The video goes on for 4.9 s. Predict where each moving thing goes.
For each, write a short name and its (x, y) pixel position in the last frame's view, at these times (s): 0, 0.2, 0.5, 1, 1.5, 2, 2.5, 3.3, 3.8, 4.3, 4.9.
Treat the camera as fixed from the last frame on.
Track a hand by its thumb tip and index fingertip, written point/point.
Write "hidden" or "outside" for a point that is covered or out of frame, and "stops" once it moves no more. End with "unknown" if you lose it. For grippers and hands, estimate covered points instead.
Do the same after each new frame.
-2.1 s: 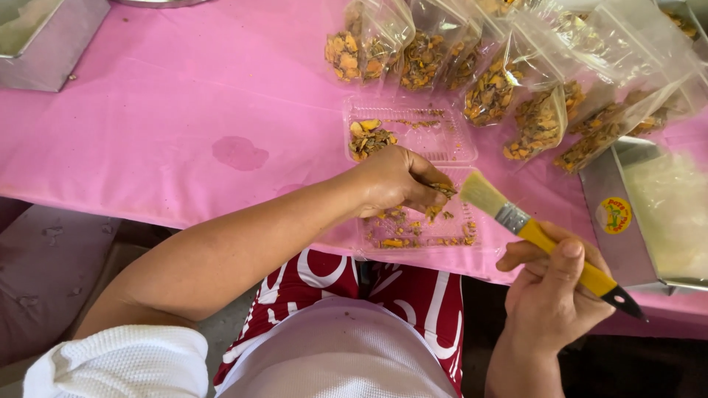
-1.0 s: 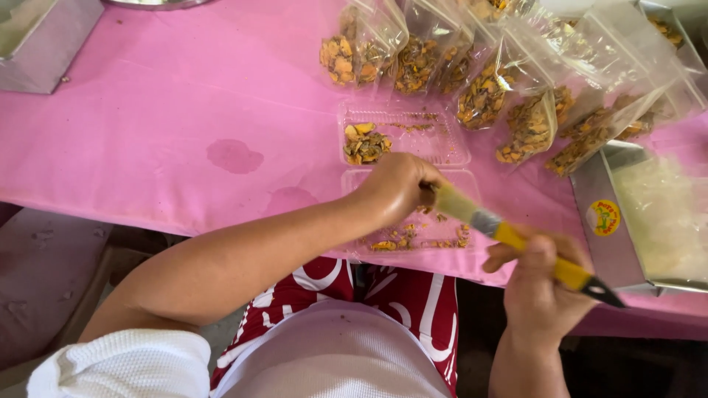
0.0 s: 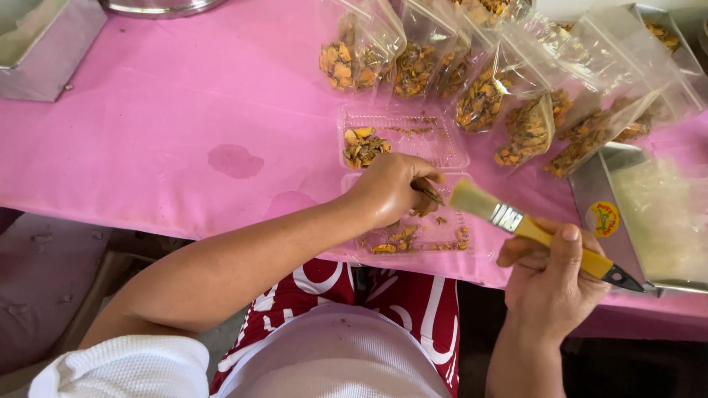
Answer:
yellow-handled paintbrush: (542, 234) (521, 242) (496, 248) (530, 247) (533, 252) (533, 253) (470, 252) (464, 252) (462, 250) stops
clear plastic clamshell container: (406, 171) (406, 171) (406, 171) (406, 171) (406, 171) (406, 171) (406, 171) (406, 171) (406, 171) (385, 172) (389, 171)
bunch of dried turmeric slices: (428, 192) (427, 194) (434, 185) (425, 151) hidden hidden hidden hidden hidden hidden hidden
left hand: (433, 206)/(444, 187) (437, 204)/(444, 184) (436, 185)/(438, 167) (431, 156)/(434, 141) (353, 137)/(391, 138) (344, 114)/(388, 82) (367, 219)/(375, 224) (371, 210)/(389, 212) (385, 212)/(425, 195) (404, 216)/(414, 219) (380, 231)/(388, 245)
right hand: (565, 230)/(537, 232) (545, 226)/(521, 237) (522, 235)/(497, 244) (555, 240)/(528, 243) (556, 244)/(533, 248) (554, 247)/(533, 249) (462, 263)/(462, 245) (452, 257)/(454, 246) (450, 257)/(452, 245) (442, 256)/(443, 244) (444, 252)/(445, 241)

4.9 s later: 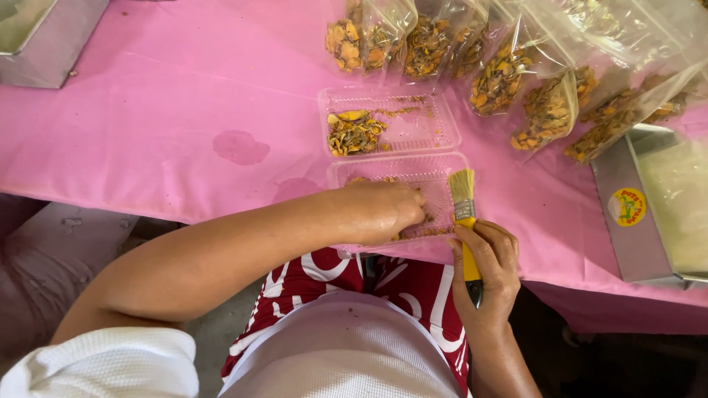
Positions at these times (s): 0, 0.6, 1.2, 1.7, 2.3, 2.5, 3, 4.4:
yellow-handled paintbrush: (468, 235) (463, 237) (468, 233) (467, 233) (465, 233) (466, 233) (490, 236) (528, 233)
clear plastic clamshell container: (396, 156) (401, 150) (412, 151) stops
bunch of dried turmeric slices: hidden hidden hidden hidden hidden hidden (411, 210) (438, 181)
left hand: (388, 219)/(395, 233) (395, 200)/(428, 207) (355, 201)/(379, 218) (359, 205)/(368, 218) (389, 223)/(391, 215) (376, 222)/(381, 218) (399, 207)/(408, 214) (439, 187)/(447, 174)
right hand: (454, 240)/(455, 230) (451, 242)/(451, 230) (456, 238)/(456, 226) (456, 236)/(454, 225) (455, 237)/(454, 225) (455, 237)/(454, 225) (474, 242)/(482, 225) (538, 214)/(521, 218)

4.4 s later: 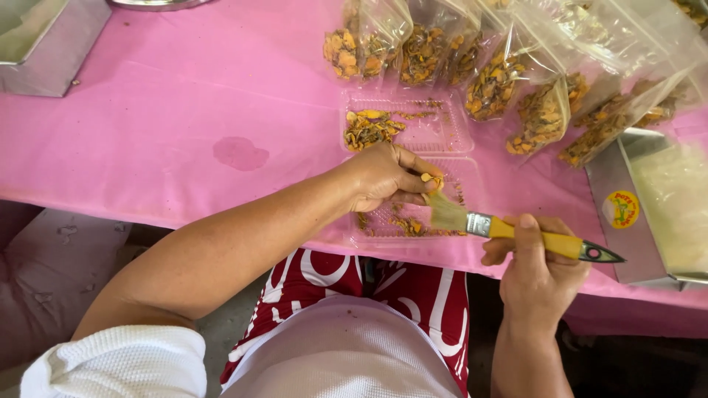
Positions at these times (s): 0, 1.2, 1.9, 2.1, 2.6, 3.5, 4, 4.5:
yellow-handled paintbrush: (520, 233) (520, 238) (530, 246) (528, 245) (526, 246) (472, 236) (468, 235) (463, 233)
bunch of dried turmeric slices: (433, 184) (432, 152) (374, 119) hidden hidden hidden hidden hidden
left hand: (434, 189)/(441, 177) (428, 152)/(437, 138) (341, 116)/(369, 114) (347, 118)/(366, 124) (361, 113)/(381, 124) (398, 174)/(393, 188) (385, 179)/(379, 193) (354, 188)/(356, 206)
right hand: (529, 214)/(513, 218) (533, 223)/(516, 227) (533, 234)/(523, 234) (530, 233)/(520, 233) (527, 233)/(518, 233) (461, 246)/(458, 230) (459, 246)/(454, 230) (453, 246)/(449, 228)

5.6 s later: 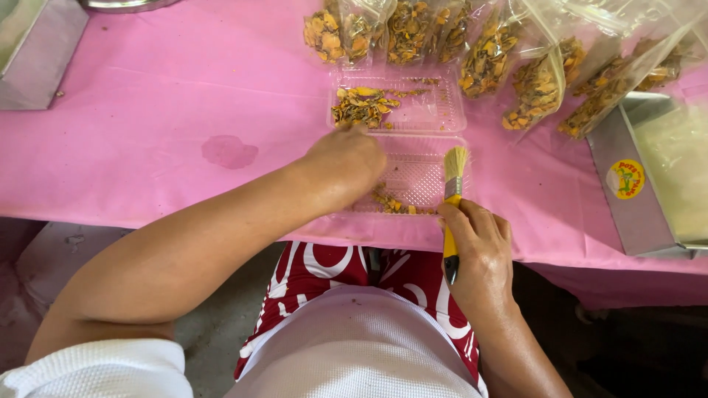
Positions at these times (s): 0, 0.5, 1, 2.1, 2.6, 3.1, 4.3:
left hand: (357, 170)/(358, 179) (349, 166)/(352, 171) (335, 171)/(334, 169) (357, 191)/(372, 196) (337, 209)/(345, 221) (348, 207)/(343, 215) (346, 190)/(362, 199)
right hand: (445, 223)/(442, 209) (442, 224)/(438, 212) (439, 223)/(433, 211) (456, 239)/(434, 209) (452, 239)/(433, 209) (452, 237)/(432, 209) (447, 231)/(430, 211)

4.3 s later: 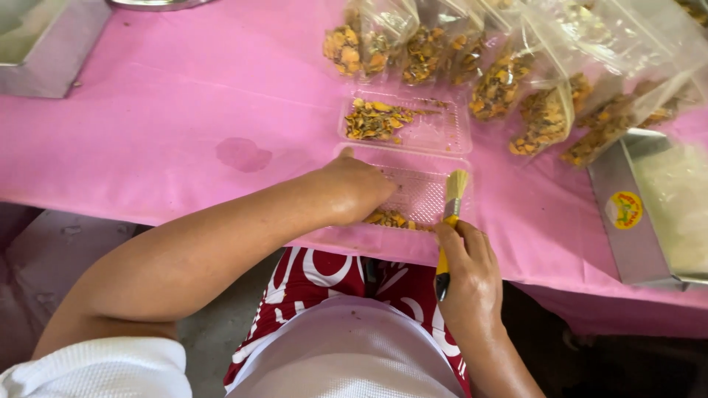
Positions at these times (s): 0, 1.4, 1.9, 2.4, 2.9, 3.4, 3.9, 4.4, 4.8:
yellow-handled paintbrush: (449, 232) (447, 230) (447, 230) (446, 233) (512, 242) (505, 225) (526, 209) (486, 215) (484, 209)
bunch of dried turmeric slices: hidden (373, 215) (363, 215) (364, 216) (394, 184) (413, 172) (421, 176) (414, 160) (411, 171)
left hand: (357, 200)/(372, 211) (381, 221)/(362, 211) (368, 221)/(358, 205) (360, 217)/(354, 199) (394, 199)/(407, 194) (414, 179)/(421, 170) (420, 179)/(425, 168) (415, 173)/(417, 156) (416, 182)/(426, 182)
right hand: (453, 248)/(438, 227) (458, 257)/(437, 225) (455, 257)/(436, 224) (444, 253)/(433, 225) (508, 248)/(506, 223) (525, 222)/(497, 212) (536, 202)/(507, 204) (503, 205)/(481, 210) (491, 208)/(484, 207)

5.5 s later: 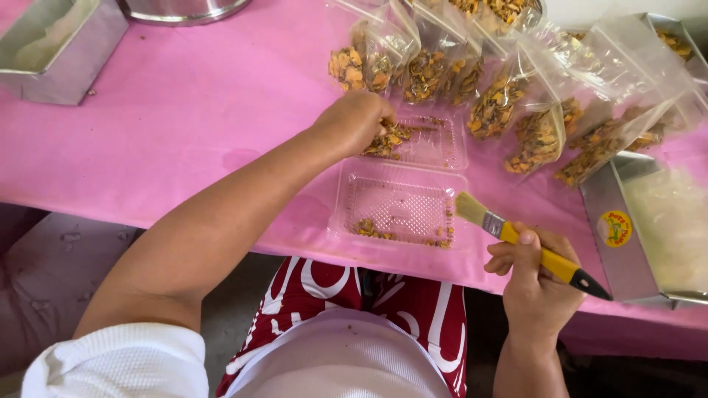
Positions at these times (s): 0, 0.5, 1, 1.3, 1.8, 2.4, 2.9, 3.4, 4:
yellow-handled paintbrush: (525, 242) (523, 248) (460, 241) (439, 240) (442, 239) (500, 241) (509, 243) (524, 231) (497, 256)
pinch of dried turmeric bits: hidden hidden hidden hidden hidden (393, 223) (414, 192) (421, 208) (369, 128)
left hand: (381, 133)/(394, 131) (385, 121)/(370, 145) (357, 228)/(365, 227) (357, 240)/(367, 243) (371, 250)/(382, 257) (393, 226)/(401, 231) (416, 198)/(421, 191) (422, 214)/(426, 206) (370, 120)/(380, 127)
right hand: (529, 231)/(517, 233) (524, 237)/(514, 235) (447, 244)/(453, 227) (424, 244)/(432, 227) (428, 242)/(437, 228) (499, 242)/(497, 227) (521, 241)/(503, 233) (536, 235)/(523, 226) (499, 248)/(487, 242)

